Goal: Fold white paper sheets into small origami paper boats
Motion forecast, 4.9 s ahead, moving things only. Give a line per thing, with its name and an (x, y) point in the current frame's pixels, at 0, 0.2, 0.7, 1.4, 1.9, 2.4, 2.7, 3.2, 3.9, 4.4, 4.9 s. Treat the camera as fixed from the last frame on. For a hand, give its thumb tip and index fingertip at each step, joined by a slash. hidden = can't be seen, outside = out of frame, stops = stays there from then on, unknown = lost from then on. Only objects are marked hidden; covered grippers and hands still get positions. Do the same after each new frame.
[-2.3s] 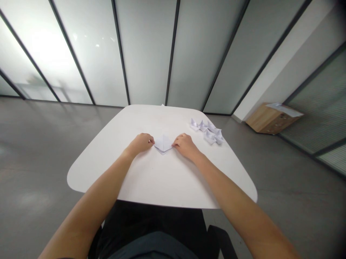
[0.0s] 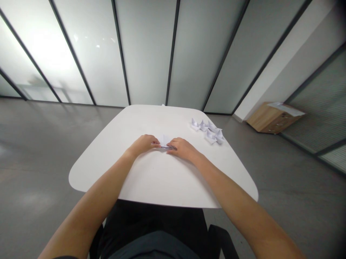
folded white paper sheet: (165, 143) (165, 142) (165, 142) (167, 140) (167, 136) (167, 138) (166, 141) (164, 145) stops
left hand: (161, 146)/(159, 145) (160, 144)/(159, 145) (159, 143)/(160, 143) (159, 141)/(159, 142) (159, 136)/(160, 135) (158, 136)/(160, 134) (158, 139)/(159, 138) (154, 143)/(155, 143) (152, 143)/(156, 143) (151, 142)/(156, 143) (158, 143)/(157, 145)
right hand: (167, 153)/(166, 147) (170, 147)/(167, 145) (171, 145)/(169, 144) (174, 141)/(172, 140) (175, 138)/(173, 136) (175, 137)/(174, 135) (174, 139)/(172, 138) (174, 145)/(170, 144) (176, 144)/(172, 145) (175, 145)/(172, 146) (170, 146)/(171, 147)

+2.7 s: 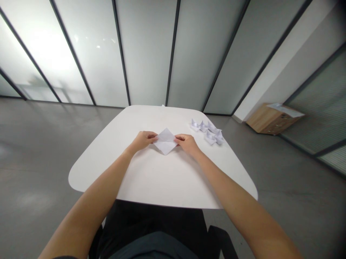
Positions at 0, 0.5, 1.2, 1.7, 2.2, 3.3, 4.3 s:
left hand: (158, 139)/(159, 138) (154, 143)/(155, 143) (152, 143)/(156, 143) (151, 142)/(156, 143) (158, 144)/(157, 145) (165, 148)/(163, 145) (165, 149)/(163, 137)
right hand: (174, 140)/(172, 139) (174, 145)/(170, 144) (176, 144)/(171, 145) (175, 145)/(172, 146) (169, 146)/(171, 147) (166, 147)/(165, 143) (170, 143)/(174, 140)

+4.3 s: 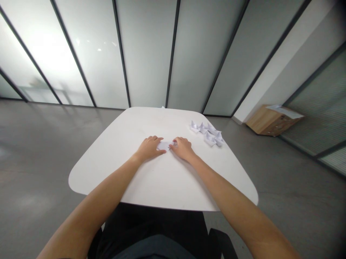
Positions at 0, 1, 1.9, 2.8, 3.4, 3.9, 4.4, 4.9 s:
left hand: (165, 151)/(163, 139) (165, 143)/(165, 142) (166, 145)/(168, 142) (165, 141)/(165, 138) (167, 145)/(165, 137) (163, 149)/(164, 145) (163, 150)/(164, 146) (162, 153)/(161, 147)
right hand: (171, 145)/(174, 142) (173, 142)/(173, 138) (170, 144)/(171, 140) (171, 141)/(169, 138) (171, 143)/(169, 137) (168, 149)/(166, 143) (168, 149)/(165, 145) (170, 150)/(167, 146)

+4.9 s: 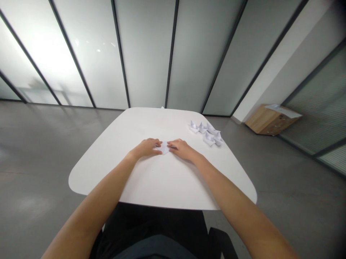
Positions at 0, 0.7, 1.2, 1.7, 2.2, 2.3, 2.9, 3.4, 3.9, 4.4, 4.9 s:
left hand: (161, 153)/(160, 147) (158, 148)/(159, 147) (159, 145)/(162, 142) (157, 146)/(161, 145) (159, 147)/(160, 147) (159, 146)/(160, 146) (158, 148)/(160, 140) (161, 145)/(161, 145) (161, 144)/(164, 144) (161, 151)/(163, 148) (161, 150)/(164, 149)
right hand: (170, 150)/(166, 146) (169, 148)/(167, 148) (170, 148)/(167, 143) (171, 147)/(166, 146) (172, 148)/(167, 147) (170, 148)/(167, 147) (169, 149)/(167, 139) (170, 146)/(167, 137) (171, 145)/(167, 146) (170, 150)/(165, 150) (169, 151)/(165, 150)

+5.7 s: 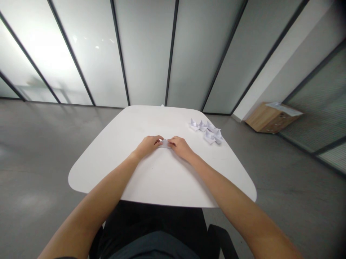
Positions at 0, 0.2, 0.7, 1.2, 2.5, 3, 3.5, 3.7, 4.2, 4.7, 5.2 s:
right hand: (169, 144)/(165, 143) (168, 144)/(166, 143) (168, 144)/(165, 142) (170, 143)/(165, 143) (170, 143)/(168, 144) (169, 145)/(167, 140) (166, 145)/(165, 143) (165, 146)/(164, 145) (167, 148)/(163, 148) (170, 150)/(161, 150) (164, 146)/(165, 143)

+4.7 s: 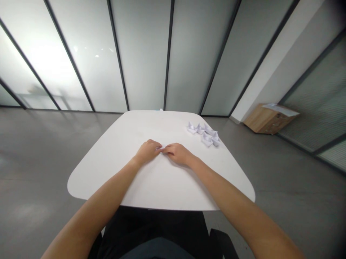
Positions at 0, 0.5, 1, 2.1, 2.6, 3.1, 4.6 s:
folded white paper sheet: (162, 150) (164, 150) (163, 148) (163, 149) (162, 147) (164, 146) (163, 142)
left hand: (161, 149)/(162, 148) (162, 150)/(162, 149) (163, 152)/(160, 150) (162, 152)/(161, 148) (163, 152)/(162, 140) (164, 148)/(162, 138) (156, 137)/(157, 134)
right hand: (169, 154)/(160, 154) (163, 150)/(164, 147) (164, 150)/(164, 147) (166, 148)/(163, 146) (165, 149)/(164, 146) (166, 148)/(164, 139) (171, 141)/(172, 141)

